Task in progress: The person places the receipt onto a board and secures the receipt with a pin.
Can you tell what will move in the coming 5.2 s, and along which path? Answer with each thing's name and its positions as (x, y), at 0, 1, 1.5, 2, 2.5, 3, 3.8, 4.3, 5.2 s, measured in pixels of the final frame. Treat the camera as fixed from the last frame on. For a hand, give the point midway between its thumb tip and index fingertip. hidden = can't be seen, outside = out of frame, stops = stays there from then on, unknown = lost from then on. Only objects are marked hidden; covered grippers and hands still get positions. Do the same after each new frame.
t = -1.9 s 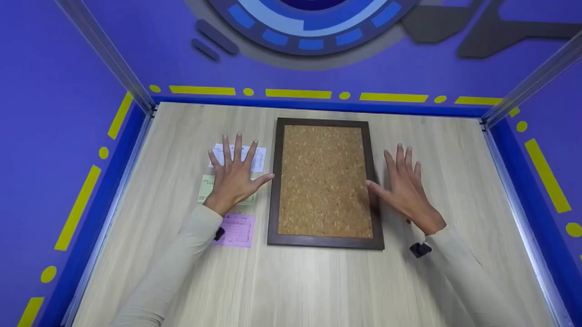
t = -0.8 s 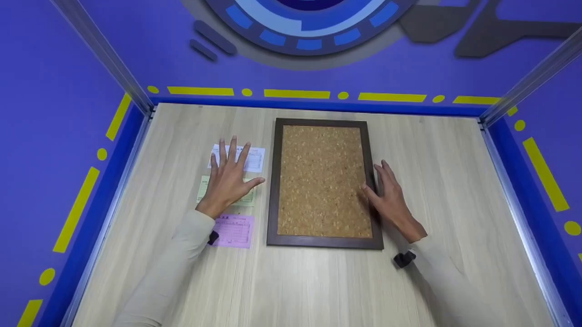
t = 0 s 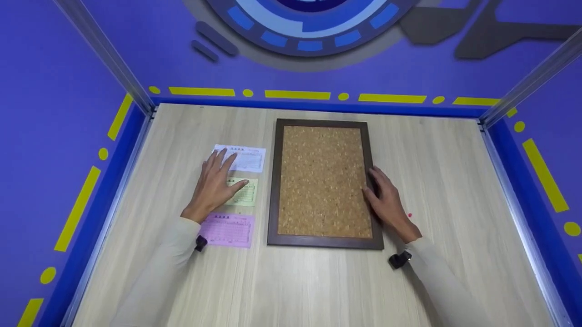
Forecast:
green paper receipt: (227, 191) (227, 191) (227, 191) (227, 191) (226, 191) (227, 191) (229, 188) (230, 187) (236, 179)
left hand: (245, 171) (222, 176) (214, 180) (210, 181) (208, 184) (208, 185) (211, 179) (212, 177) (218, 171)

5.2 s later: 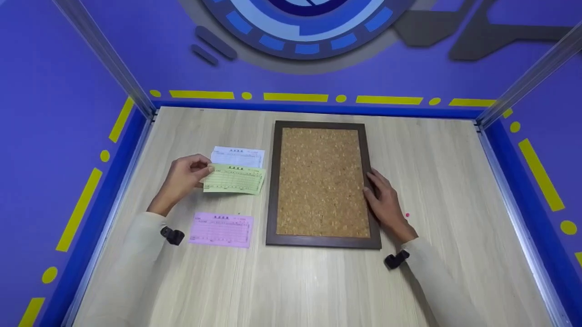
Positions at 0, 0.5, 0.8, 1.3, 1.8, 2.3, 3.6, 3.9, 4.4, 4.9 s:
green paper receipt: (235, 179) (241, 176) (244, 176) (249, 175) (254, 175) (259, 174) (270, 174) (275, 172) (283, 171) (292, 170)
left hand: (217, 172) (221, 169) (225, 169) (228, 168) (234, 168) (239, 166) (249, 166) (255, 164) (263, 162) (271, 162)
right hand: (368, 183) (368, 183) (368, 183) (368, 184) (369, 183) (369, 183) (367, 180) (360, 178) (346, 176) (337, 177)

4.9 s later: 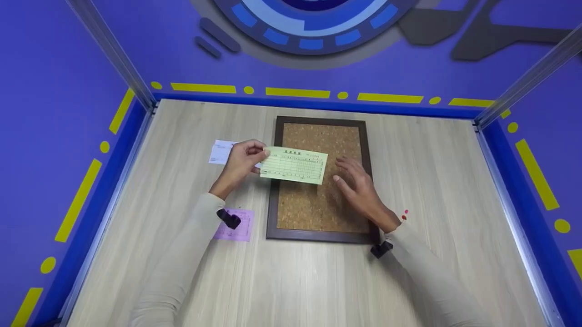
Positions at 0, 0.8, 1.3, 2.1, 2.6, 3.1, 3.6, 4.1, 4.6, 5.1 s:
green paper receipt: (294, 164) (306, 162) (311, 162) (319, 158) (322, 157) stops
left hand: (273, 156) (284, 154) (290, 153) (296, 149) (299, 146) stops
right hand: (338, 173) (338, 178) (341, 177) (348, 174) (350, 174) (350, 171) stops

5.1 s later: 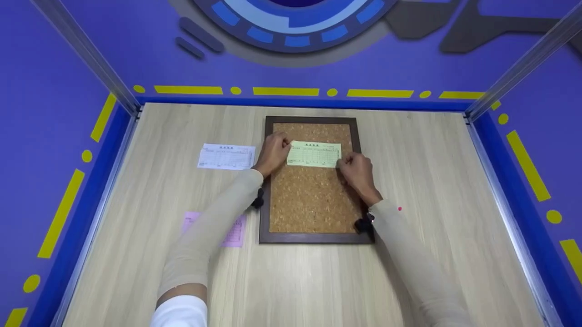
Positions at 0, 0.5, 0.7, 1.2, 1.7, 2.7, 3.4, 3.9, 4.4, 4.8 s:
right hand: (344, 168) (345, 168) (345, 168) (346, 168) (347, 167) (386, 165) (395, 172) (399, 178) (398, 184) (397, 191)

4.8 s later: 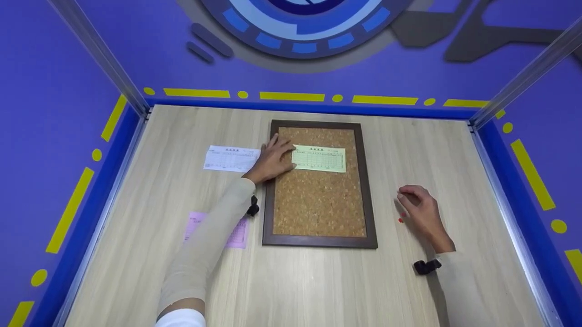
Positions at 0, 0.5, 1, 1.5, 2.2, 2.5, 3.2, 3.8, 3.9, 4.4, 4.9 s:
pink push pin: hidden hidden (402, 215) (402, 214) (403, 212) (403, 208) (392, 189) (381, 178) (379, 177) (370, 170) (365, 163)
right hand: (401, 196) (405, 207) (406, 217) (406, 218) (406, 216) (405, 211) (395, 192) (385, 182) (383, 181) (374, 173) (369, 168)

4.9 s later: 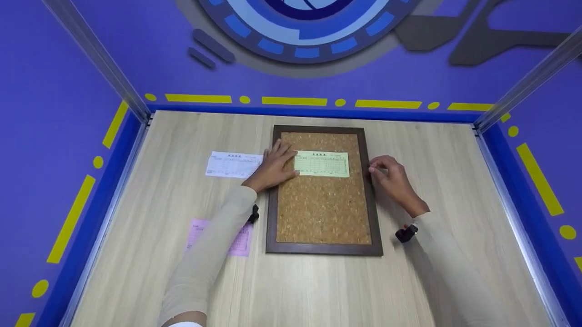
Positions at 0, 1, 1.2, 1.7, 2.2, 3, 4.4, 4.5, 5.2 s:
pink push pin: (369, 169) (353, 169) (350, 167) (345, 165) (341, 165) (335, 161) (322, 153) stops
right hand: (373, 173) (356, 171) (354, 172) (348, 168) (344, 169) (339, 165) (325, 157) stops

